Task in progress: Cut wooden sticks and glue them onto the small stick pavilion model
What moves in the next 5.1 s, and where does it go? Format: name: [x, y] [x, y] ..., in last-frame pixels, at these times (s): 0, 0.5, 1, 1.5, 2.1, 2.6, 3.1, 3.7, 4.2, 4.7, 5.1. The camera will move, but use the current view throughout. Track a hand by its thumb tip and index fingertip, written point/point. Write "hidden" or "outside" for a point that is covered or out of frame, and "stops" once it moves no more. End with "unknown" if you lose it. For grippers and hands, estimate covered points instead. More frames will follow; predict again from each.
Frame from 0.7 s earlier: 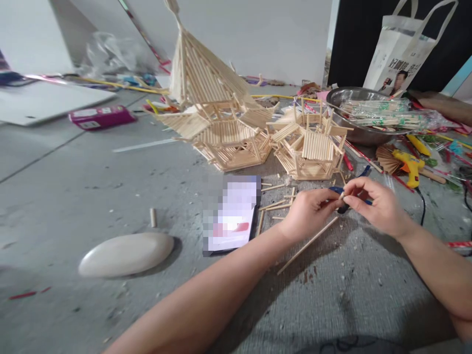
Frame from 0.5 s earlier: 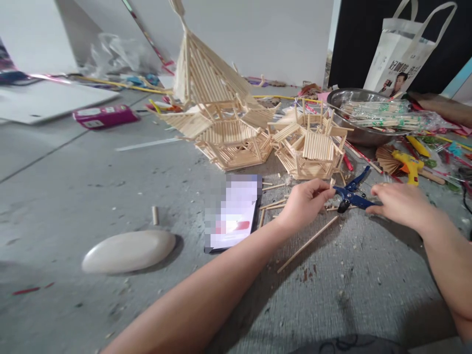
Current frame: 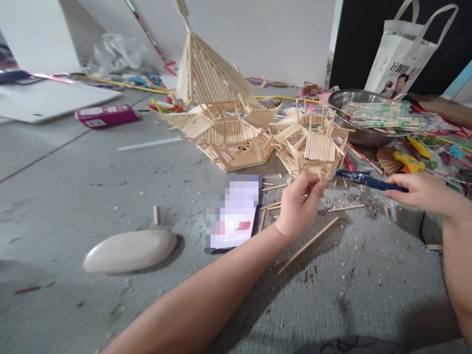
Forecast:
blue cutting pliers: [367, 181] [369, 162] [378, 169] [347, 184] [344, 188] [343, 188] [344, 188] [344, 189] [369, 173] [342, 187] [342, 188]
short wooden stick: [322, 177] [336, 187] [350, 198] [331, 183] [327, 188] [327, 188] [328, 188] [331, 186] [329, 180] [327, 183] [327, 185]
left hand: [322, 185]/[321, 189] [338, 196]/[335, 201] [349, 207]/[347, 211] [332, 190]/[334, 193] [330, 192]/[333, 195] [329, 192]/[331, 197] [329, 193]/[330, 198] [333, 191]/[331, 203] [330, 187]/[330, 198] [330, 189]/[332, 192] [328, 191]/[332, 195]
right hand: [383, 195]/[388, 197] [377, 182]/[372, 191] [369, 197]/[349, 180] [352, 203]/[350, 179] [352, 206]/[348, 183] [351, 207]/[348, 184] [352, 207]/[348, 187] [351, 205]/[353, 202] [358, 191]/[358, 189] [349, 205]/[346, 184] [350, 206]/[347, 188]

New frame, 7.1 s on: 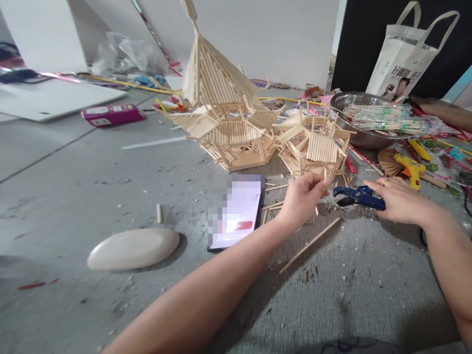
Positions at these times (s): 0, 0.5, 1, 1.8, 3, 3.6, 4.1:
short wooden stick: [325, 175] [337, 169] [339, 162] [339, 159] stops
left hand: [327, 182]/[325, 192] [340, 174]/[336, 187] [344, 168]/[340, 177] [341, 164]/[337, 173] stops
right hand: [377, 208]/[363, 186] [356, 194]/[352, 178] [344, 165]/[338, 165] [342, 160]/[335, 161] [341, 161]/[334, 156] [346, 162]/[336, 156] [345, 160]/[337, 155]

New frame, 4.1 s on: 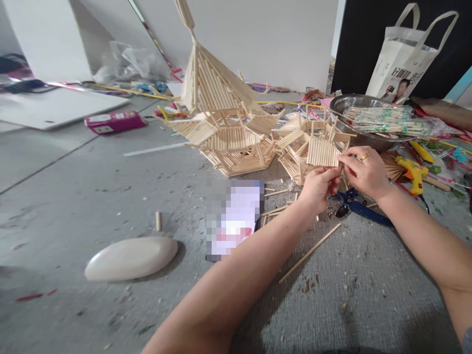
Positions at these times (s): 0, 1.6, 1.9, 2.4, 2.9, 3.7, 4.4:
yellow hot glue gun: [414, 172] [417, 164] [426, 154] [415, 179] [399, 186] stops
short wooden stick: [340, 162] [334, 185] stops
left hand: [342, 168]/[337, 175] [335, 194]/[330, 203] stops
right hand: [346, 164]/[337, 159] [414, 167]/[420, 166] [421, 162]/[413, 160] [401, 193]/[395, 195] [385, 201]/[387, 208] [384, 200]/[395, 217] [383, 203]/[395, 218]

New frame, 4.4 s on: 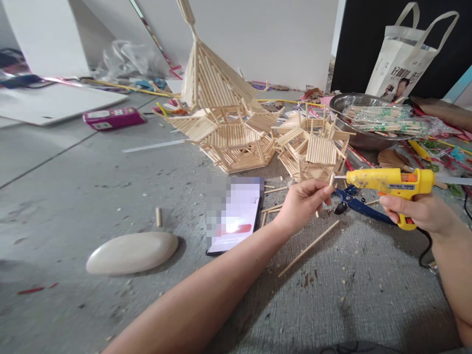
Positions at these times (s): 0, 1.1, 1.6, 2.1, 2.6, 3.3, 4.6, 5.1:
yellow hot glue gun: [395, 185] [375, 169] [373, 168] [373, 168] [373, 168] [375, 171] [405, 172] [405, 172]
short wooden stick: [332, 181] [333, 182] [333, 182] [333, 182] [333, 181] [333, 182] [341, 164] [341, 161]
left hand: [333, 189]/[330, 200] [333, 191]/[331, 201] [334, 191]/[331, 202] [334, 191]/[331, 201] [335, 190]/[331, 201] [334, 190]/[331, 202] [345, 168]/[338, 179] [346, 165]/[337, 176]
right hand: [381, 200]/[392, 215] [361, 175]/[368, 188] [359, 176]/[368, 191] [359, 175]/[368, 189] [359, 176]/[365, 187] [359, 179]/[367, 191] [401, 168]/[413, 181] [365, 162]/[360, 161]

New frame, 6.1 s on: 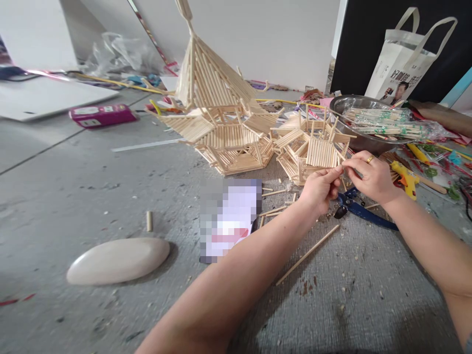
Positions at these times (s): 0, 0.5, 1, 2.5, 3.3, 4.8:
right hand: [350, 167]/[342, 166] [347, 168]/[339, 164] [344, 167]/[339, 164] [344, 165]/[339, 165] [347, 166]/[338, 157] [346, 169]/[336, 162]

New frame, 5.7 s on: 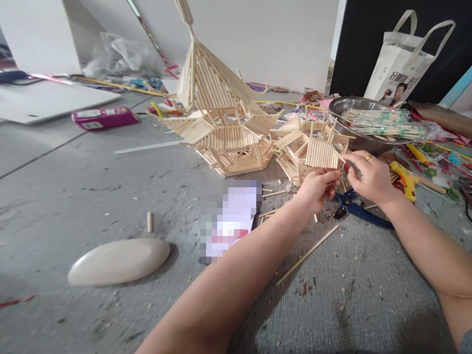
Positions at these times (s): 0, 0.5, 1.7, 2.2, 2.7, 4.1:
short wooden stick: hidden hidden hidden [342, 183] [342, 159] [341, 157]
left hand: [341, 172]/[339, 175] [347, 186]/[350, 189] [331, 218]/[325, 223] [331, 210]/[332, 207] [332, 213]/[334, 210] [330, 216]/[329, 220]
right hand: [354, 168]/[341, 158] [359, 171]/[350, 165] [343, 220]/[341, 219] [340, 195]/[341, 197] [344, 171]/[337, 167] [342, 167]/[338, 166]

